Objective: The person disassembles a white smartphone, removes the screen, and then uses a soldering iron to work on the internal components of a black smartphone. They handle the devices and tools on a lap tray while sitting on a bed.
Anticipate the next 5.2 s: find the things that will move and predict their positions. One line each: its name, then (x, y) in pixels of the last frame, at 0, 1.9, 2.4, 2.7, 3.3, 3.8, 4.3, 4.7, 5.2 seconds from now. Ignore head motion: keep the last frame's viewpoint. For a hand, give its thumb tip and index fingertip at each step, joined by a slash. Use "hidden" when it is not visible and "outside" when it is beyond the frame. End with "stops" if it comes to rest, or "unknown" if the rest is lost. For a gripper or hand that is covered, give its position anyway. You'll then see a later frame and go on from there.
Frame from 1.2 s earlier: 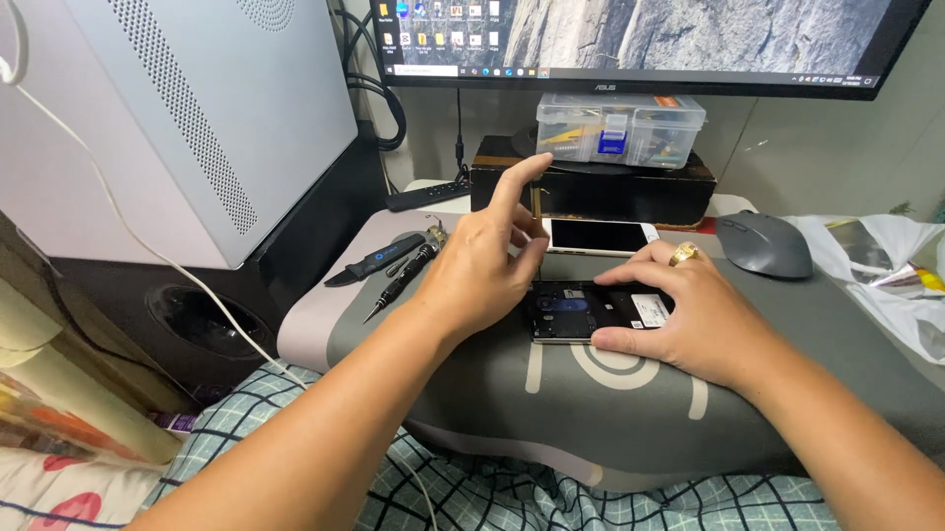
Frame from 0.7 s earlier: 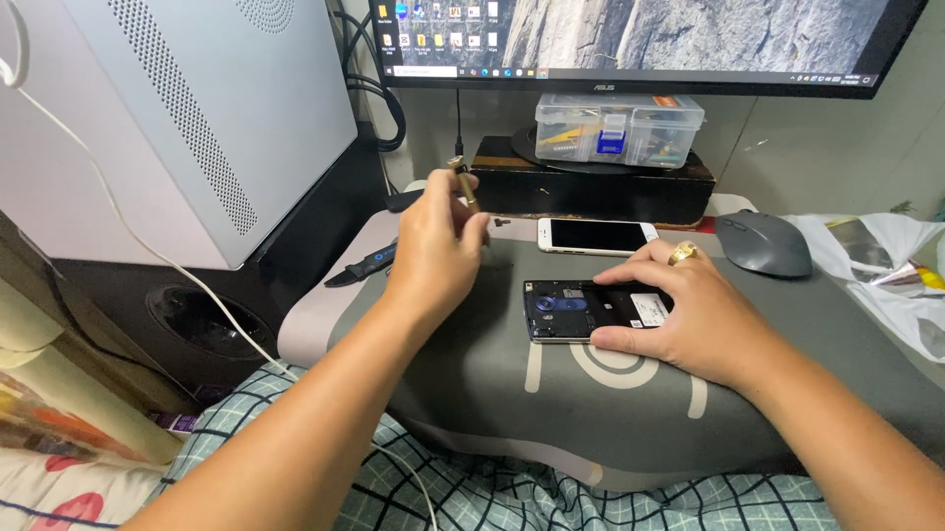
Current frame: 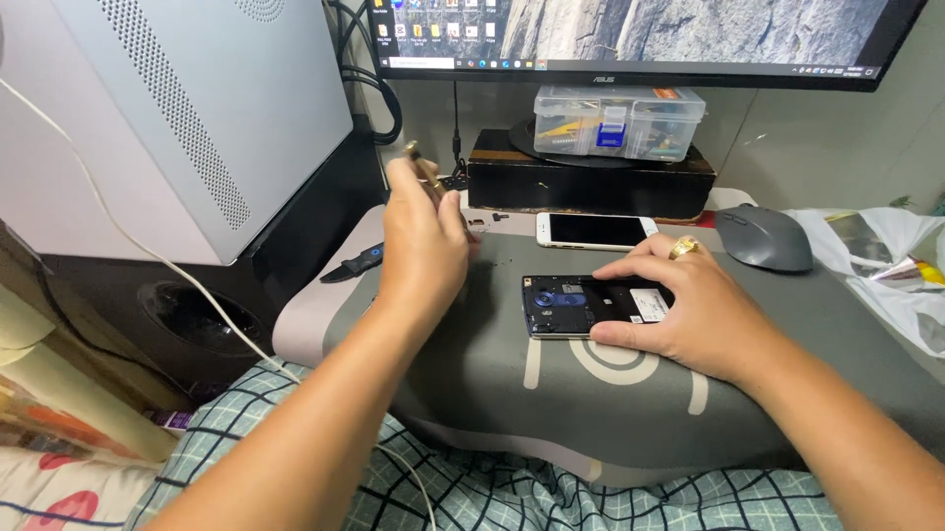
gold precision screwdriver: (436, 186) (465, 211) (461, 210) (464, 211) (491, 217) (520, 227) (538, 231) (554, 229) (540, 230)
left hand: (453, 194)/(444, 180) (474, 217)/(467, 203) (471, 221)/(460, 199) (476, 219)/(464, 198) (499, 230)/(479, 203) (528, 243)/(506, 169) (540, 248)/(537, 176) (545, 249)/(561, 174) (538, 245)/(538, 169)

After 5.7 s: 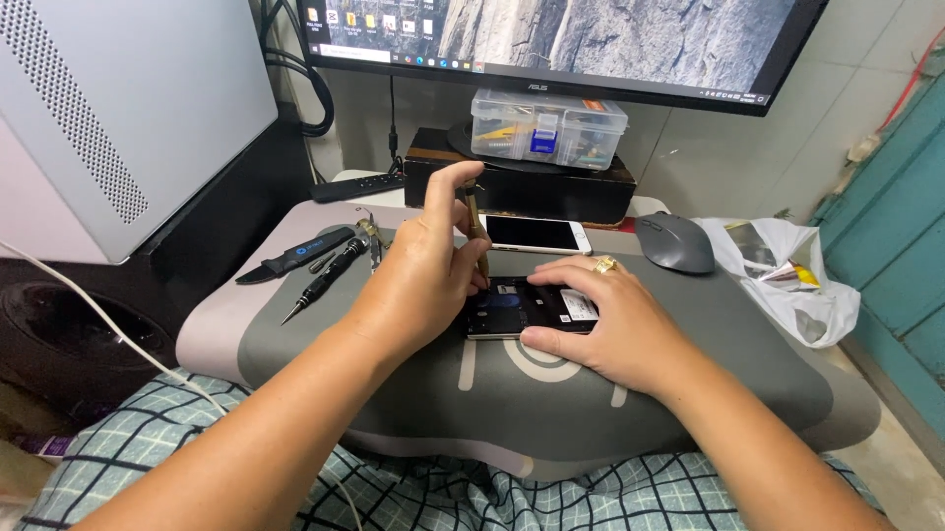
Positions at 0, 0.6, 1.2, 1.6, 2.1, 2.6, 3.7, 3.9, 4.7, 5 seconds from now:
gold precision screwdriver: (475, 229) (496, 224) (498, 224) (498, 226) (492, 226) (465, 213) (373, 195) (378, 204) (436, 260) (452, 258)
left hand: (475, 243)/(477, 168) (492, 240)/(511, 169) (490, 242)/(510, 170) (491, 244)/(508, 166) (489, 256)/(500, 167) (468, 238)/(456, 162) (385, 207)/(373, 189) (393, 215)/(376, 191) (441, 275)/(423, 200) (454, 282)/(452, 198)

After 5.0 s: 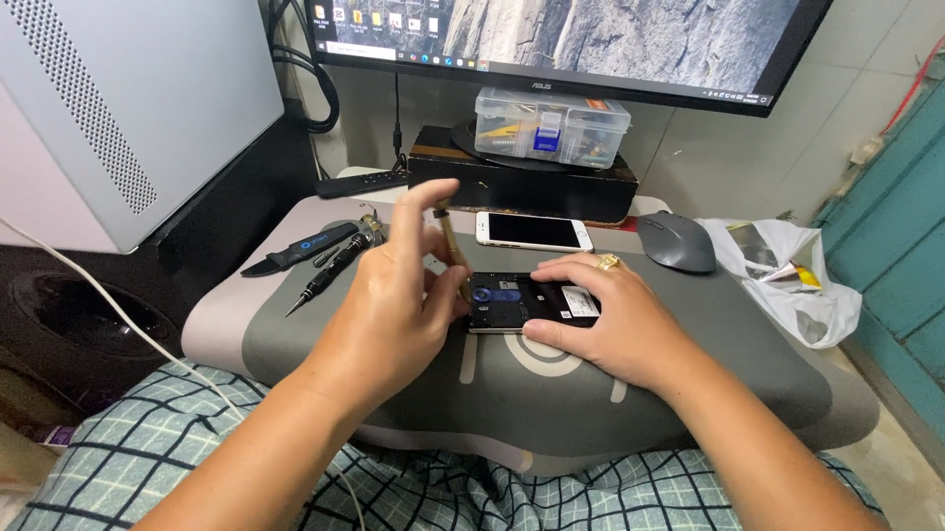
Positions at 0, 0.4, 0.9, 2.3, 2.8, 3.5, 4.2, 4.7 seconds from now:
gold precision screwdriver: (455, 252) (467, 247) (424, 222) (470, 211) (466, 212) (464, 210) (417, 194) (387, 175)
left hand: (456, 275)/(455, 192) (473, 277)/(481, 195) (430, 224)/(399, 165) (472, 227)/(482, 160) (467, 225)/(476, 155) (463, 231)/(472, 155) (427, 211)/(419, 187) (408, 189)/(388, 164)

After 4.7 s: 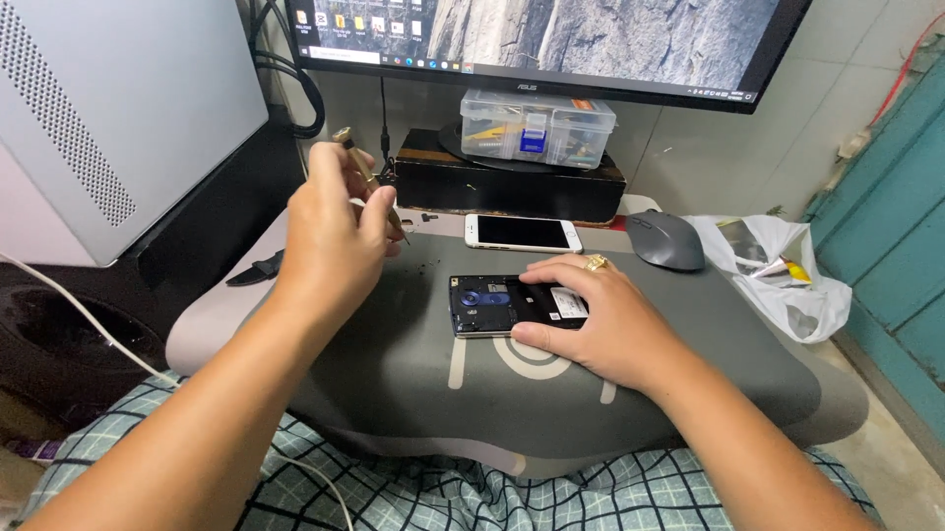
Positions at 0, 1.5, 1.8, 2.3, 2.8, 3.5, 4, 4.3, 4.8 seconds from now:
gold precision screwdriver: (371, 180) (475, 246) (465, 246) (459, 247) (421, 217) (377, 197) (487, 246) (497, 252) (518, 252)
left hand: (392, 194)/(372, 169) (464, 271)/(495, 199) (460, 268)/(483, 193) (456, 274)/(472, 193) (431, 233)/(406, 162) (395, 201)/(380, 188) (495, 251)/(471, 183) (504, 260)/(491, 196) (520, 263)/(533, 209)
right hand: (518, 334)/(527, 281) (518, 329)/(521, 280) (518, 330)/(521, 280) (519, 329)/(521, 280) (520, 329)/(522, 281) (530, 308)/(530, 274) (542, 305)/(528, 272) stops

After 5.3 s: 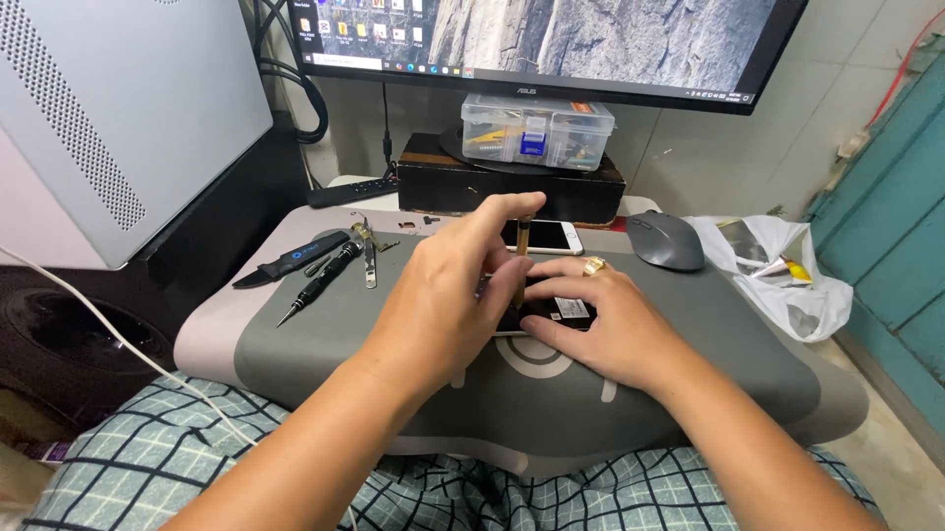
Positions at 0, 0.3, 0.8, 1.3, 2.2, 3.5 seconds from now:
gold precision screwdriver: (521, 252) (522, 251) (524, 251) (496, 238) (415, 197) (490, 242)
left hand: (517, 265)/(538, 203) (518, 265)/(540, 204) (524, 271)/(543, 200) (500, 267)/(483, 168) (434, 216)/(420, 199) (495, 248)/(464, 182)

